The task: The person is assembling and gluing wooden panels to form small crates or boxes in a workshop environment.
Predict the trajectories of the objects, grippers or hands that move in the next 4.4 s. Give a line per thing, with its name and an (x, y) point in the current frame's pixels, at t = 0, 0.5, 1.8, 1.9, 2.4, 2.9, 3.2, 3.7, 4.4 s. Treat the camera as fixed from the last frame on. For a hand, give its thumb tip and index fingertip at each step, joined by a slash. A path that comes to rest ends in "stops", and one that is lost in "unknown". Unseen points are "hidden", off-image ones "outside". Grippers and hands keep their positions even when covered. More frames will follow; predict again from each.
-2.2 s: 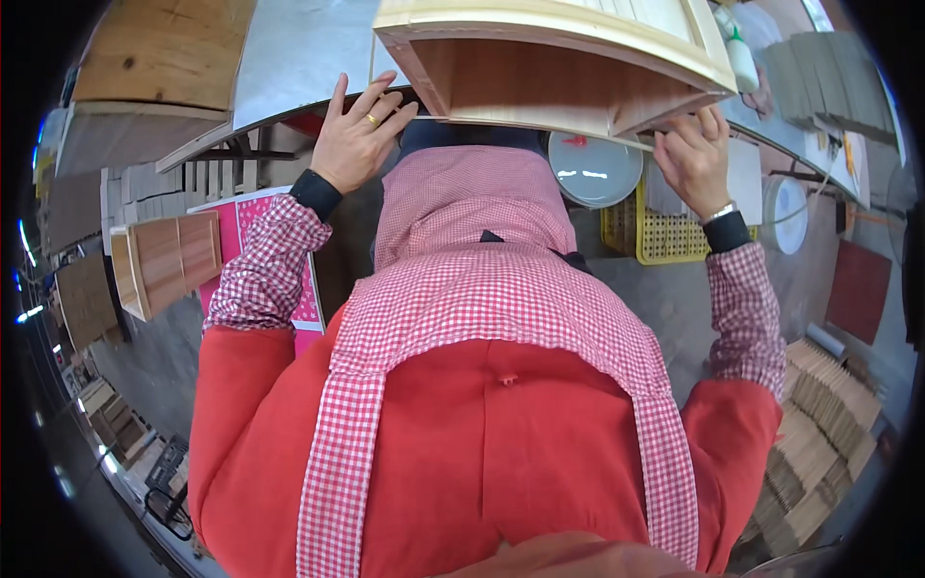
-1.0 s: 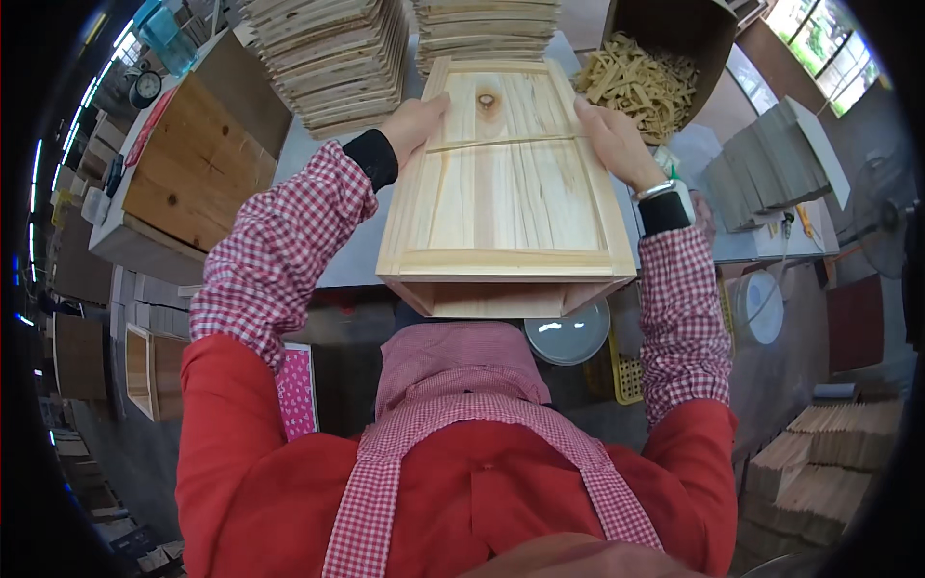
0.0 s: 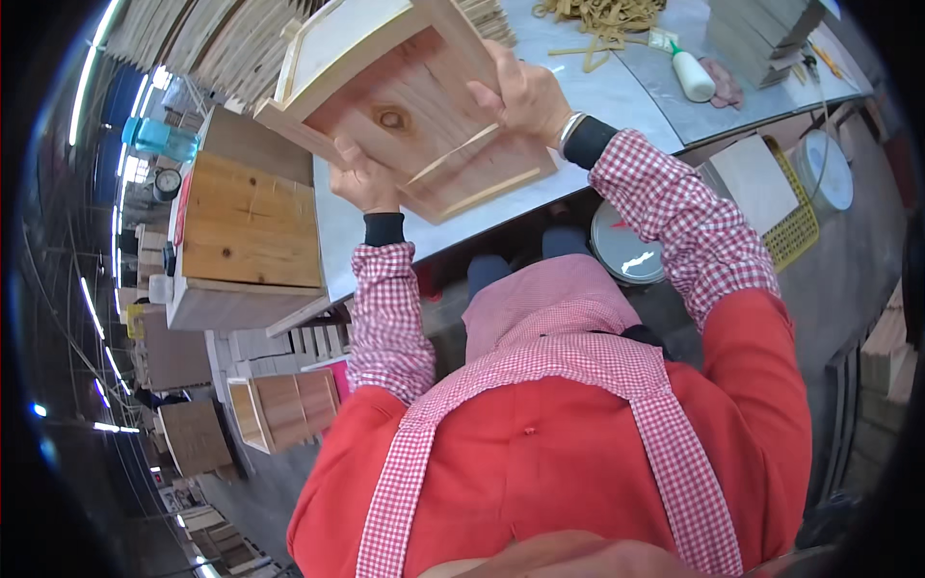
wooden crate: (405, 108) (410, 110) (437, 96) (441, 99) (419, 128) (448, 104) (446, 93) (385, 108) (333, 29)
tan rubber band: (452, 155) (452, 155) (463, 160) (471, 161) (430, 180) (510, 130) (506, 127) (366, 209) hidden
left hand: (342, 134)/(348, 131) (337, 139)/(356, 144) outside outside (259, 174)/(259, 159) (419, 123)/(437, 136) (414, 100)/(423, 109) (306, 119)/(273, 104) (287, 173)/(284, 153)
right hand: (467, 86)/(481, 37) (468, 88)/(483, 40) (524, 112)/(528, 121) (553, 127)/(558, 136) outside outside outside outside outside

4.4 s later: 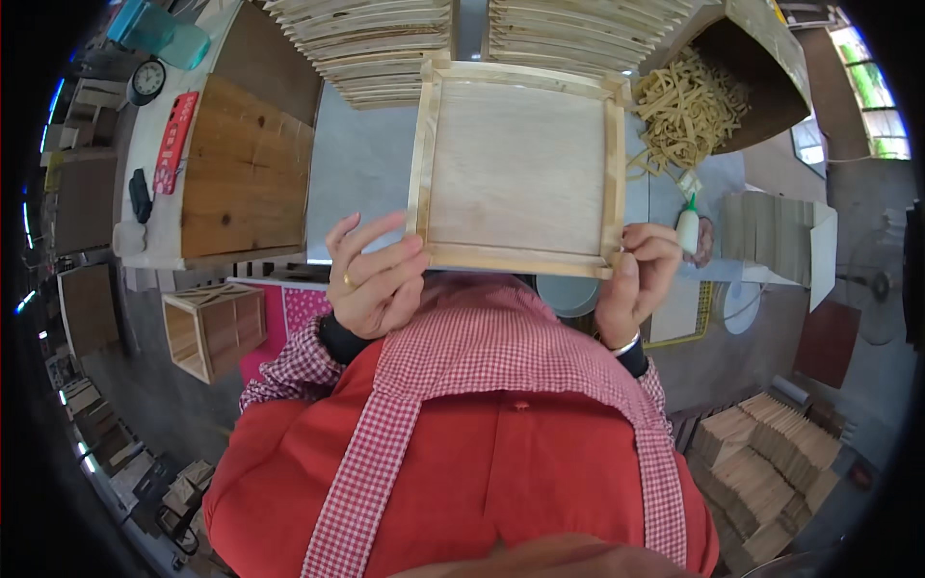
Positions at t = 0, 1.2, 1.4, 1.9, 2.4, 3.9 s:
wooden crate: (517, 166) (514, 160) (493, 135) (460, 164) (452, 161) (445, 198)
left hand: (411, 269)/(421, 260) (419, 45)/(446, 62) (361, 70)/(385, 73) (295, 170)/(325, 171) (364, 49)/(381, 55) (457, 157)/(455, 123)
right hand: (631, 259)/(643, 260) (619, 59)/(616, 69) (638, 133)/(624, 137) (569, 66)/(572, 90) (564, 74)/(554, 86) (489, 188)/(506, 172)

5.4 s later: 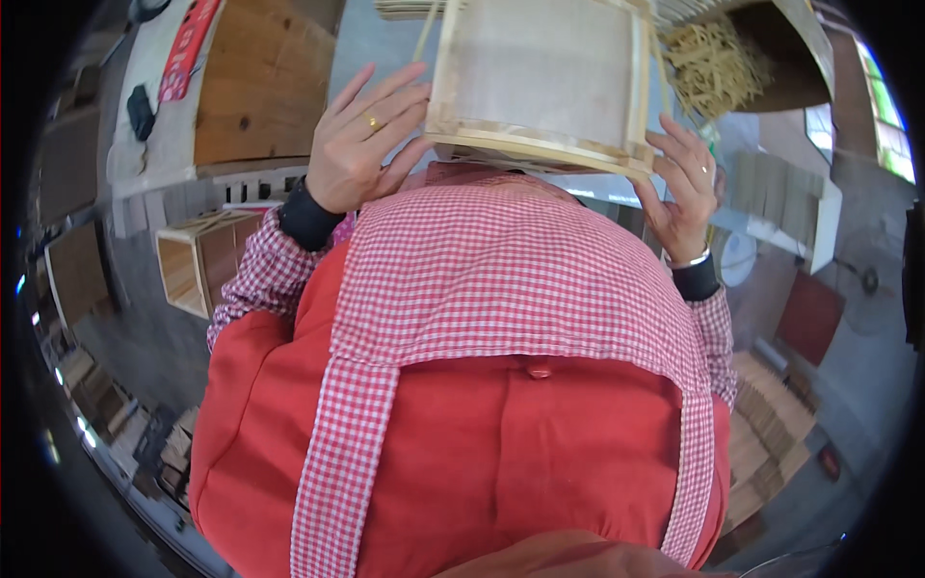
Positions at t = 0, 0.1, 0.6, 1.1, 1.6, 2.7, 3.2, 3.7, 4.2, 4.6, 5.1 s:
wooden crate: (538, 79) (547, 82) (580, 102) (592, 133) (585, 118) (584, 145) (584, 146) (576, 98) (608, 101) (673, 133) (654, 82)
tan rubber band: (535, 149) (541, 152) (592, 160) (592, 160) (592, 160) (592, 160) (592, 160) (592, 160) hidden hidden hidden
left hand: (427, 142)/(434, 110) (428, 134)/(441, 91) outside (551, 35)/(555, 32) (503, 49)/(490, 20) (566, 36)/(574, 50) (543, 13)/(573, 31) (480, 3)/(504, 12) (514, 69)/(546, 78) outside/(650, 15) outside/(579, 1)
right hand: (633, 169)/(652, 164) (638, 164)/(654, 156) (649, 189)/(621, 173) (683, 138)/(686, 109) (684, 87)/(674, 62) (696, 120)/(684, 103) (686, 93)/(674, 74) (684, 100)/(671, 83) (666, 184)/(654, 158) (756, 230)/(748, 184) (712, 185)/(717, 149)

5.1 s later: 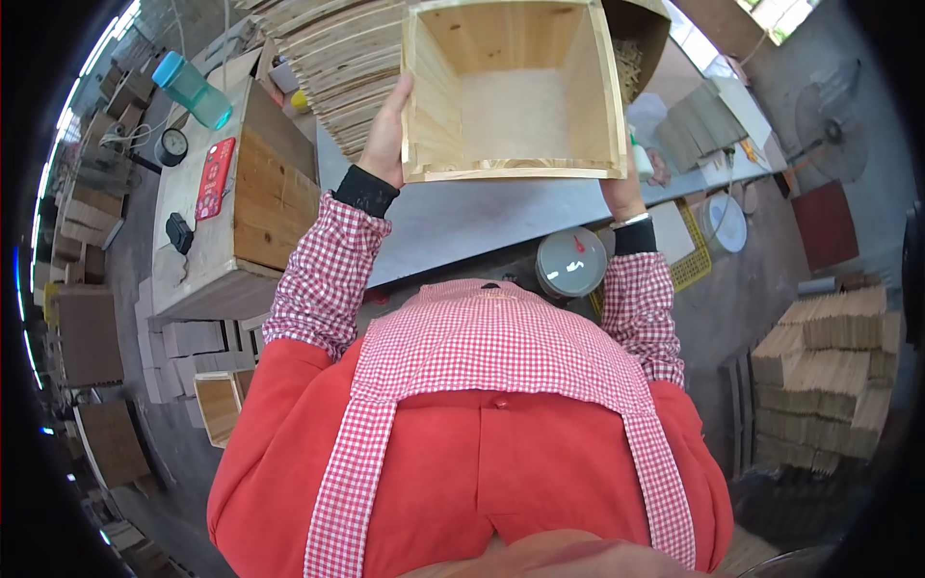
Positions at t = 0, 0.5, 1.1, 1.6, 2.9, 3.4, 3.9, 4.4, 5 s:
wooden crate: (513, 94) (485, 125) (482, 128) (479, 141) (322, 459) (304, 520) (276, 481) stops
left hand: (405, 76)/(444, 76) (406, 89)/(387, 72) (421, 90)/(406, 63) (445, 88)/(440, 66) (361, 483)/(348, 469) (332, 511)/(331, 503) (292, 475)/(293, 467) (345, 448)/(353, 436) (354, 5)/outside
right hand: (612, 138)/(601, 116) (574, 89)/(565, 85) (540, 69)/(536, 53) (464, 180)/(426, 169) (359, 308)/(339, 302) (374, 281)/(376, 275) (397, 268)/(407, 261) (449, 226)/(453, 216) outside

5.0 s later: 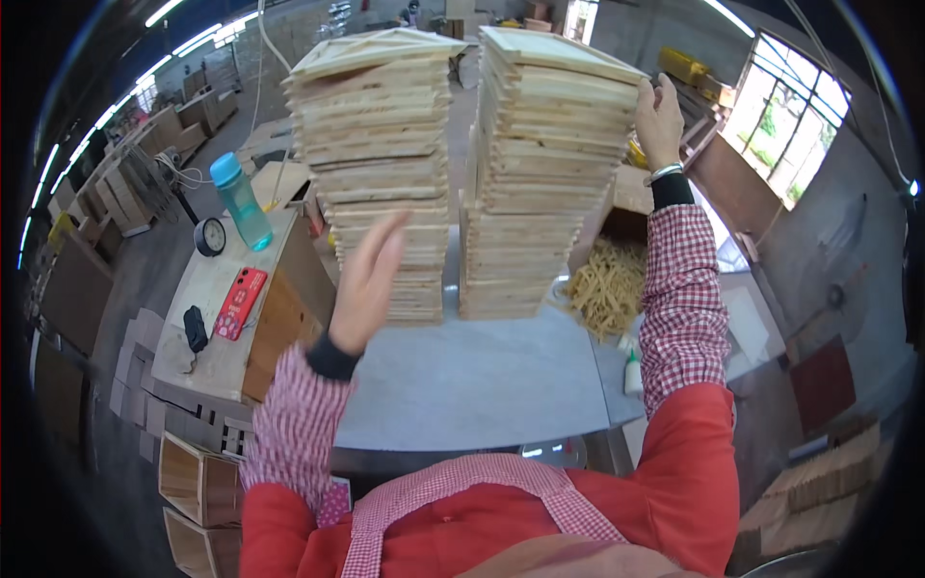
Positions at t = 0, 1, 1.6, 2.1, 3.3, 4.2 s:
pair of grooved wooden panels: (561, 58) (575, 101) (554, 293) (454, 392) (448, 434) (457, 437)
white glue bottle with green nozzle: (633, 374) (633, 374) (633, 374) (633, 374) (633, 374) (556, 364)
left hand: (400, 241)/(407, 223) (590, 169)/(622, 127) (517, 340)/(530, 325) (438, 433)/(440, 416) (425, 486)/(426, 476) (431, 485)/(430, 476)
right hand: (640, 91)/(659, 84) (669, 179)/(670, 172) (612, 384)/(622, 354) (560, 411)/(563, 397) (531, 382)/(541, 365) (563, 365)/(570, 360)

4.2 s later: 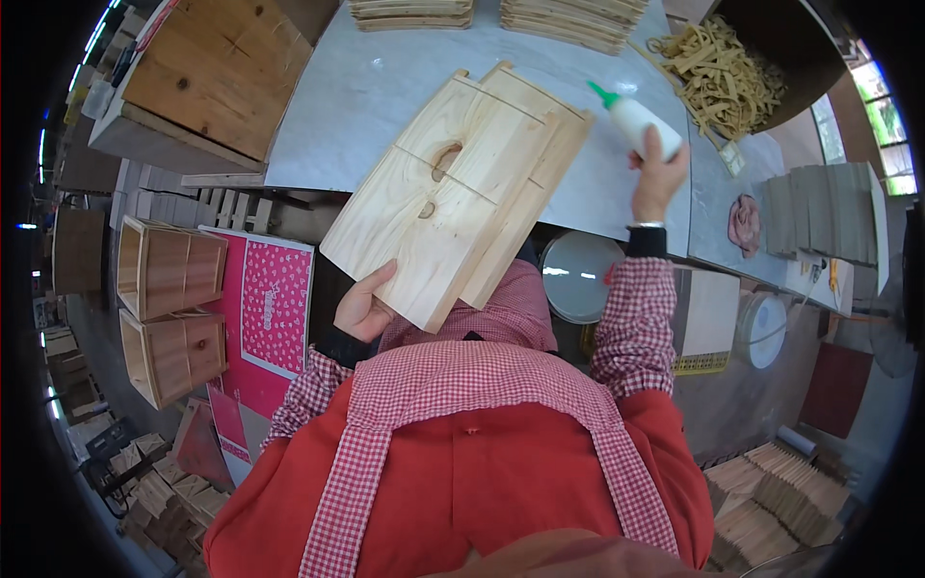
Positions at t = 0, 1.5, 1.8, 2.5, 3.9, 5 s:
white glue bottle with green nozzle: (640, 126) (621, 118) (531, 89) (584, 123) (573, 217) (605, 170)
right hand: (651, 129)/(662, 133) (623, 114)/(641, 118) (536, 88)/(564, 79) (582, 123)/(611, 101) (591, 207)/(608, 199) (626, 153)/(628, 161)

